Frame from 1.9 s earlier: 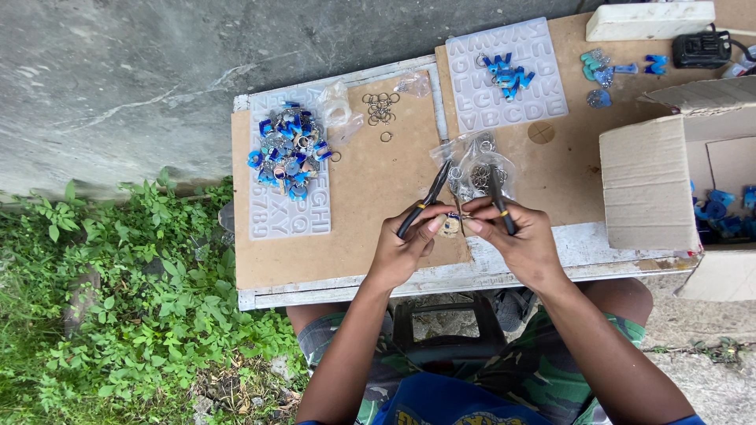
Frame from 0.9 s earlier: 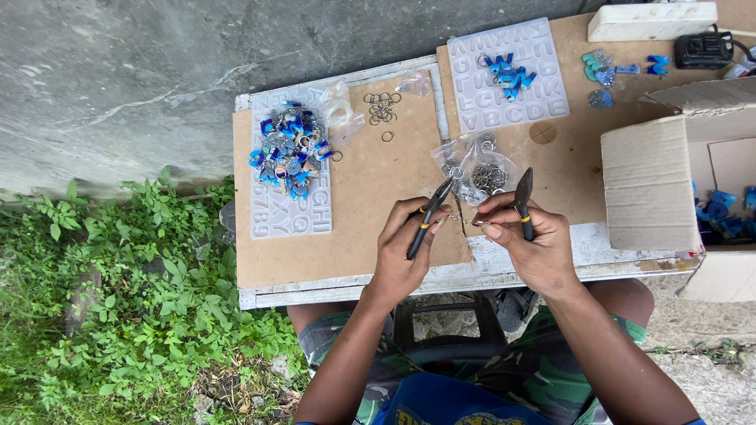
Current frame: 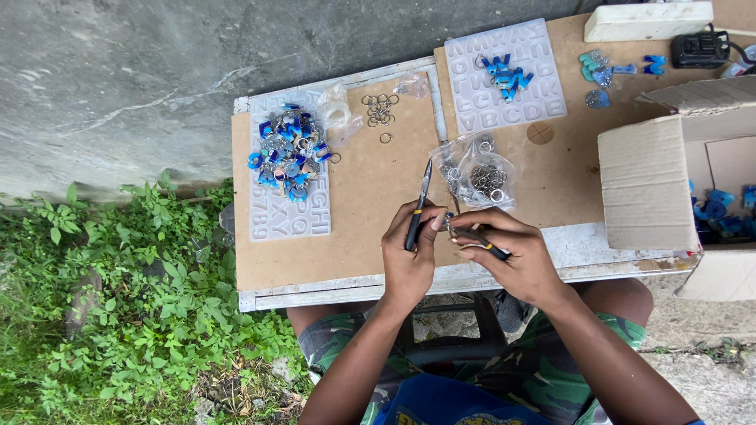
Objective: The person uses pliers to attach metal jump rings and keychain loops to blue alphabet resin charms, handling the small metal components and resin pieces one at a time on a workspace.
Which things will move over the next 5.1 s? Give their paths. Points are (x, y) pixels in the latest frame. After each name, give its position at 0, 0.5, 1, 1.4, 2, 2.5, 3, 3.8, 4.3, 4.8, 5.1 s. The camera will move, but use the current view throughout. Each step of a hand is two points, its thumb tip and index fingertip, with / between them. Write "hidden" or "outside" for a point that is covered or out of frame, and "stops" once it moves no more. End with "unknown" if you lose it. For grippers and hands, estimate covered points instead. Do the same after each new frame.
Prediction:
black needle-nose pliers with yellow bands: (419, 209) (413, 222) (413, 220) (415, 216) (424, 214) (426, 213) (431, 215) (430, 205) (419, 198) (408, 195) (406, 203)
black needle-nose pliers with yellow bands: (480, 241) (471, 232) (471, 228) (467, 223) (468, 220) (467, 224) (470, 226) (471, 222) (470, 221) (462, 212) (467, 217)
blue resin charm with keyring: (448, 221) (443, 219) (442, 220) (443, 220) (441, 221) (439, 224) (439, 227) (446, 223) (441, 224) (439, 211) (431, 212)
left hand: (436, 217)/(444, 210) (428, 217)/(440, 212) (430, 216)/(439, 211) (431, 214)/(441, 210) (428, 217)/(445, 206) (461, 233)/(454, 210) (449, 231)/(452, 209) (435, 220)/(445, 217) (437, 218)/(445, 219) (436, 203)/(438, 204) (427, 204)/(431, 205)
right hand: (458, 248)/(453, 243) (468, 236)/(476, 247) (465, 235)/(479, 239) (473, 232)/(484, 247) (473, 228)/(492, 242) (471, 230)/(491, 245) (473, 231)/(492, 248) (477, 228)/(493, 240) (474, 226)/(492, 237) (464, 222)/(477, 231) (458, 217)/(463, 230)

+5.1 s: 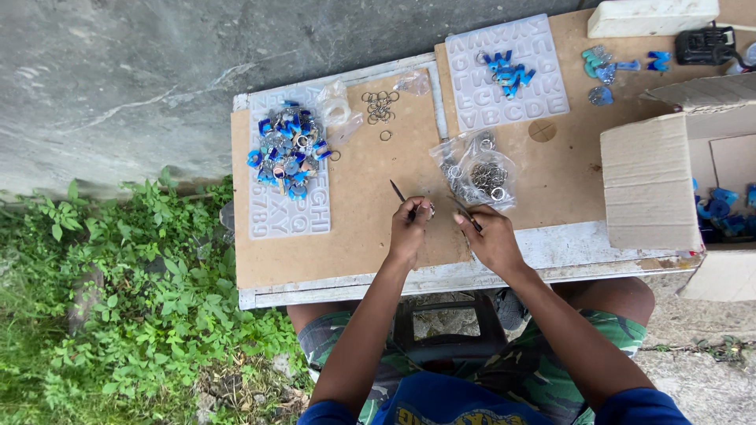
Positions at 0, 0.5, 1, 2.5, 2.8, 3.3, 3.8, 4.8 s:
black needle-nose pliers with yellow bands: (467, 215) (456, 211) (470, 206) (497, 208) (496, 210) (499, 208) stops
blue resin charm with keyring: (430, 210) (433, 209) (447, 199) (450, 219) (440, 217) (456, 233) (463, 221) (462, 219)
left hand: (426, 202)/(430, 204) (420, 197)/(434, 197) (427, 205)/(434, 179) (439, 213)/(449, 204) (433, 214)/(446, 207) (443, 222)/(456, 219) (456, 228)/(458, 207) (449, 227)/(457, 212)
right hand: (457, 215)/(462, 229) (436, 212)/(436, 208) (444, 206)/(449, 201) (457, 228)/(462, 218) (458, 226)/(460, 220) (467, 222)/(465, 221) (468, 209)/(466, 210) (469, 210)/(469, 207)

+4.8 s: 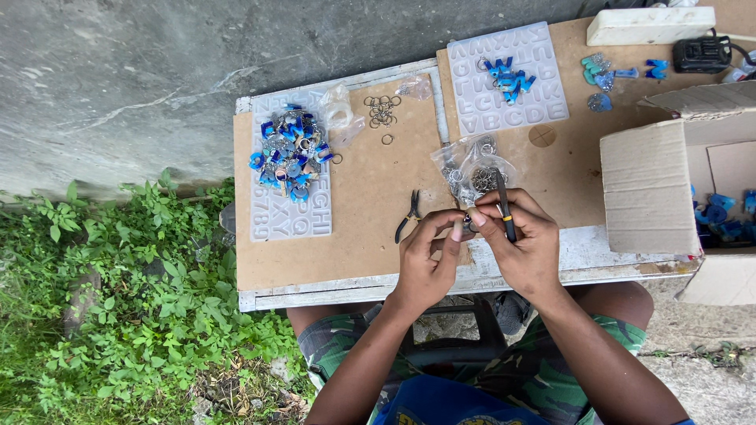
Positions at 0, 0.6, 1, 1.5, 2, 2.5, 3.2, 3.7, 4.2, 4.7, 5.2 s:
black needle-nose pliers with yellow bands: (504, 208) (507, 210) (507, 219) (478, 219) (476, 217) (475, 215) (476, 217) (477, 218) (482, 225) (468, 242) (465, 242)
blue resin charm with keyring: (465, 222) (470, 223) (466, 225) (451, 214) (447, 217) (442, 209) (448, 218) (449, 216) (451, 217) (453, 263) (455, 304)
left hand: (452, 230)/(460, 215) (454, 231)/(464, 215) (447, 231)/(460, 219) (433, 220)/(446, 207) (433, 219)/(447, 208) (429, 215)/(436, 199) (431, 220)/(441, 204) (431, 221)/(447, 206) (439, 223)/(452, 206) (456, 254)/(457, 239) (430, 269)/(431, 253)
right hand: (473, 213)/(473, 210) (474, 214)/(474, 212) (474, 222)/(477, 219) (482, 224)/(493, 222) (482, 222)/(487, 212) (482, 224)/(486, 214) (484, 222)/(489, 213) (480, 225)/(492, 229) (481, 229)/(485, 241) (458, 238)/(463, 256) (460, 243)/(471, 258)

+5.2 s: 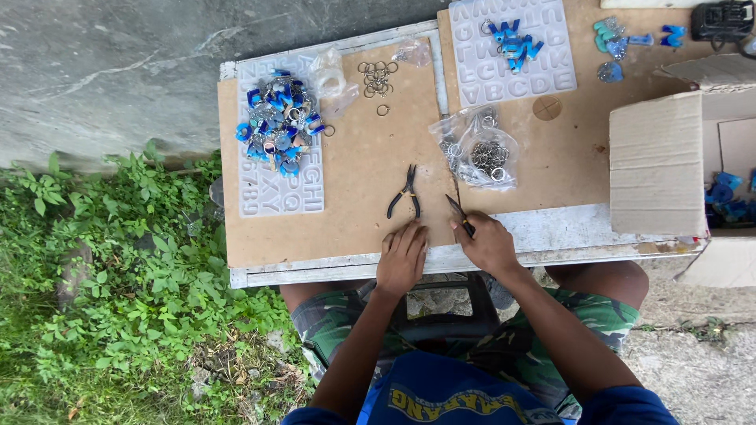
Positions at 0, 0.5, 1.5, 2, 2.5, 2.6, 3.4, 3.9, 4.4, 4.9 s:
black needle-nose pliers with yellow bands: (406, 190) (406, 190) (406, 190) (406, 190) (406, 190) (406, 190) (406, 190) (406, 190) (391, 147) (387, 148)
black needle-nose pliers with yellow bands: (462, 218) (468, 203) stops
blue resin charm with keyring: (449, 279) (449, 314) stops
light blue resin letter charm: hidden hidden hidden hidden hidden hidden hidden (740, 117) (440, 215) (425, 166)
left hand: (426, 246)/(427, 229) (426, 247)/(414, 231) (437, 250)/(426, 229) (436, 250)/(425, 228) (434, 249)/(425, 228) (435, 249)/(426, 227) (435, 250)/(426, 228) (434, 249)/(425, 228) (410, 218)/(401, 193) (396, 210)/(386, 195)
right hand: (457, 219)/(468, 235) (461, 209)/(476, 206) (466, 215)/(474, 207) (483, 222)/(490, 207) (755, 178)/(726, 199) (709, 155)/(708, 157) (716, 158)/(720, 142) (698, 138)/(735, 123) (433, 230)/(430, 209) (473, 177)/(468, 166)

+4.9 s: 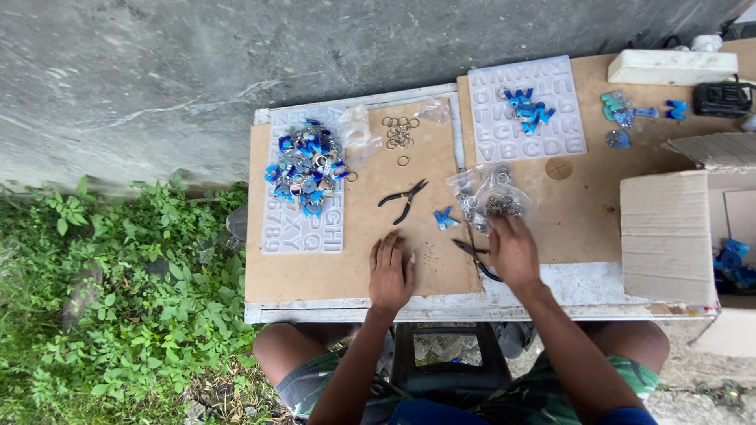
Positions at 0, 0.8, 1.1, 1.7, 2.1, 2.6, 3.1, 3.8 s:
metal keyring with chain: hidden hidden (496, 210) (512, 199) (498, 208) (473, 235) (456, 245) (447, 249)
left hand: (413, 257)/(404, 242) (414, 258)/(407, 245) (413, 259)/(407, 245) (412, 259)/(407, 246) (411, 256)/(404, 241) (489, 248)/(477, 206) (462, 247)/(468, 233) (447, 241)/(450, 231)
right hand: (489, 229)/(483, 219) (507, 211)/(506, 203) (504, 216)/(503, 205) (519, 190)/(513, 193) (505, 199)/(502, 201) (472, 223)/(465, 212) (466, 231)/(463, 223) (475, 270)/(489, 260)

